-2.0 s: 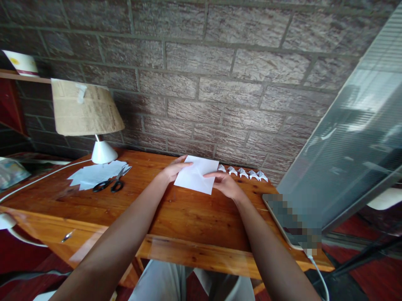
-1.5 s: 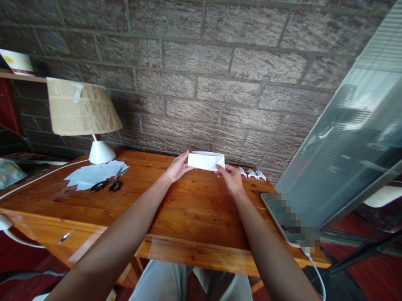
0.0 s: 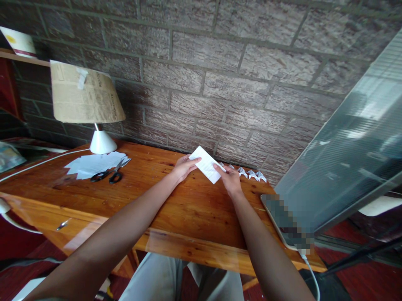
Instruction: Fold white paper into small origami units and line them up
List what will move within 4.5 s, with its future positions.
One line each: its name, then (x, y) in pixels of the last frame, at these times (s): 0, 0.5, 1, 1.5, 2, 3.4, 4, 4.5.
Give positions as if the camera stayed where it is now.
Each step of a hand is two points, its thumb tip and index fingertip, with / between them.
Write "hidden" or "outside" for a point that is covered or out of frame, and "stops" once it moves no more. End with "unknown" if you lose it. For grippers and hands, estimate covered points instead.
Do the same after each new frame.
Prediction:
white paper sheet: (207, 165) (201, 164) (197, 165) (197, 165) (199, 169) (201, 167) (201, 166) (206, 162)
left hand: (201, 159)/(200, 155) (200, 155)/(199, 153) (200, 155)/(198, 154) (200, 155)/(198, 154) (201, 155)/(199, 155) (199, 152)/(199, 155) (193, 146)/(194, 151) (203, 159)/(201, 157)
right hand: (215, 166)/(213, 169) (208, 170)/(206, 174) (205, 173)/(204, 174) (203, 176)/(203, 175) (203, 178)/(201, 177) (204, 177)/(202, 175) (204, 174)/(203, 172) (208, 171)/(207, 169)

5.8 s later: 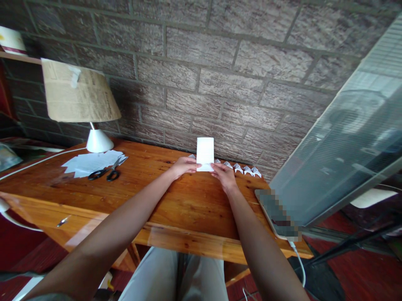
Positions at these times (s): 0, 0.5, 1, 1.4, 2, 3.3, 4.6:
white paper sheet: (205, 154) (205, 154) (205, 153) (204, 152) (205, 151) (201, 146) (202, 148)
left hand: (202, 165)/(201, 164) (203, 168)/(202, 166) (202, 163)/(201, 163) (202, 162)/(200, 162) (201, 162)/(200, 160) (199, 157)/(198, 157) (203, 162)/(204, 162)

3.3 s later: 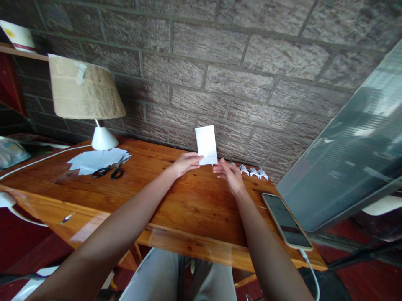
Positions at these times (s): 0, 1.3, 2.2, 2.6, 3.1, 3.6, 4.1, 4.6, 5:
left hand: (204, 157)/(203, 158) (208, 162)/(209, 162) (205, 156)/(204, 155) (203, 153)/(202, 153) (202, 153)/(201, 153) (201, 152)/(199, 152) (200, 150)/(198, 149) (196, 147)/(194, 146) (192, 146)/(189, 145)

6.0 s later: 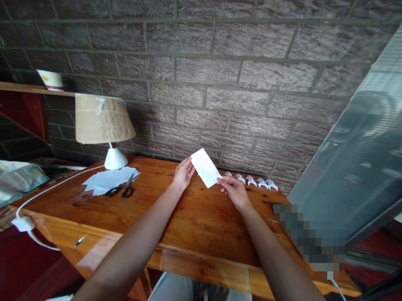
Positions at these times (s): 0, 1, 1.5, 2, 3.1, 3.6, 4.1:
white paper sheet: (205, 168) (214, 173) (218, 174) (218, 175) (209, 173) (206, 176) (216, 168)
left hand: (192, 158)/(191, 157) (203, 164)/(202, 161) (204, 166)/(203, 164) (204, 165)/(202, 163) (206, 166)/(204, 167) (198, 161)/(195, 164) (217, 183)/(217, 183)
right hand: (218, 179)/(218, 180) (233, 173)/(232, 176) (237, 171)/(235, 171) (236, 171)/(235, 171) (214, 183)/(212, 184) (210, 186)/(209, 188) (220, 178)/(217, 180)

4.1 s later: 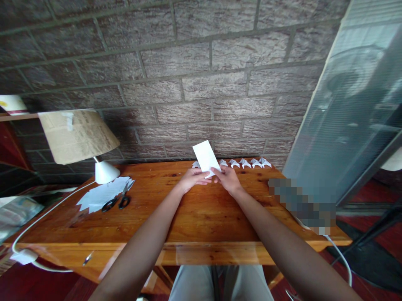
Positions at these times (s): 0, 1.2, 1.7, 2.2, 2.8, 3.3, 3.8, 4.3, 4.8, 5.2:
white paper sheet: (207, 158) (204, 160) (207, 158) (209, 157) (206, 156) (203, 155) (203, 161) (203, 158) (219, 157) (214, 155)
left hand: (210, 173)/(211, 172) (209, 174)/(208, 170) (206, 165)/(206, 168) (210, 175)/(210, 174) (206, 167)/(207, 168) (203, 163)/(201, 164) (196, 159)/(195, 160) (189, 158)/(187, 158) (211, 169)/(210, 168) (208, 166)/(205, 165)
right hand: (211, 167)/(210, 169) (212, 166)/(213, 170) (211, 166)/(212, 168) (213, 165)/(213, 167) (212, 166)/(214, 170) (209, 168)/(209, 171) (203, 177)/(205, 179) (209, 170)/(209, 173) (211, 166)/(213, 173) (231, 154)/(230, 157)

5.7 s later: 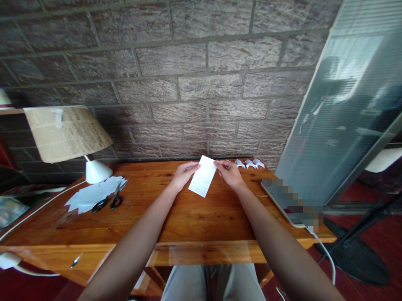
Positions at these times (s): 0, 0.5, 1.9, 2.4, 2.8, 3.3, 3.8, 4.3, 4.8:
white paper sheet: (203, 176) (203, 181) (204, 182) (203, 180) (198, 180) (194, 181) (185, 177) (192, 181) (195, 180)
left hand: (201, 166)/(201, 162) (201, 165)/(202, 163) (207, 170)/(209, 171) (205, 168)/(207, 168) (200, 165)/(201, 163) (198, 165)/(196, 162) (186, 159)/(178, 151) (194, 164)/(189, 157) (200, 166)/(200, 169)
right hand: (216, 161)/(215, 166) (210, 165)/(211, 169) (213, 160)/(213, 171) (214, 159)/(212, 170) (203, 173)/(205, 180) (200, 177)/(203, 183) (197, 186)/(197, 190) (197, 182)/(201, 188) (200, 176)/(202, 181)

